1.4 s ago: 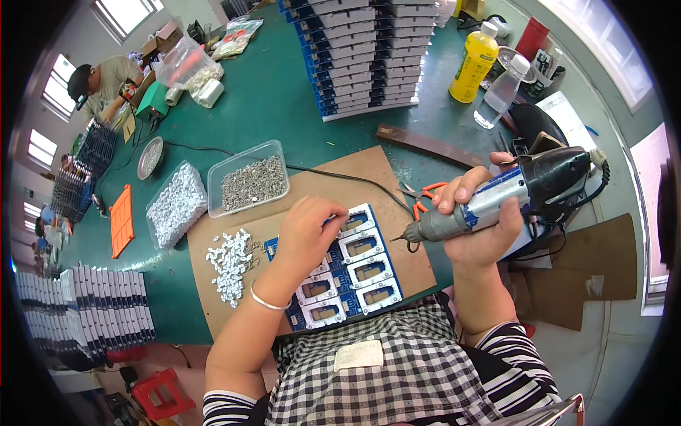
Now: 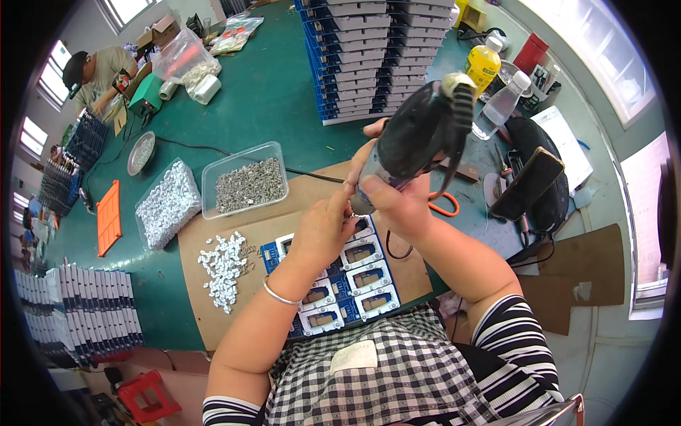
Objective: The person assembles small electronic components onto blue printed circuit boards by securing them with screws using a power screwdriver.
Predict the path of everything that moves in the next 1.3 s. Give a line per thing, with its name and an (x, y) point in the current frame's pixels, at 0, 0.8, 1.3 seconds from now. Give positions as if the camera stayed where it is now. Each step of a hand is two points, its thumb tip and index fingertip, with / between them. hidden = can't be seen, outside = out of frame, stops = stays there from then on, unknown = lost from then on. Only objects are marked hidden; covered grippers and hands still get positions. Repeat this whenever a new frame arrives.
black and silver electric screwdriver: (402, 147) (401, 145) (457, 191)
left hand: (353, 220)/(348, 203) (358, 212)/(357, 192) (256, 249)/(255, 247)
right hand: (359, 179)/(371, 127) (397, 147)/(380, 110) (488, 178)/(455, 139)

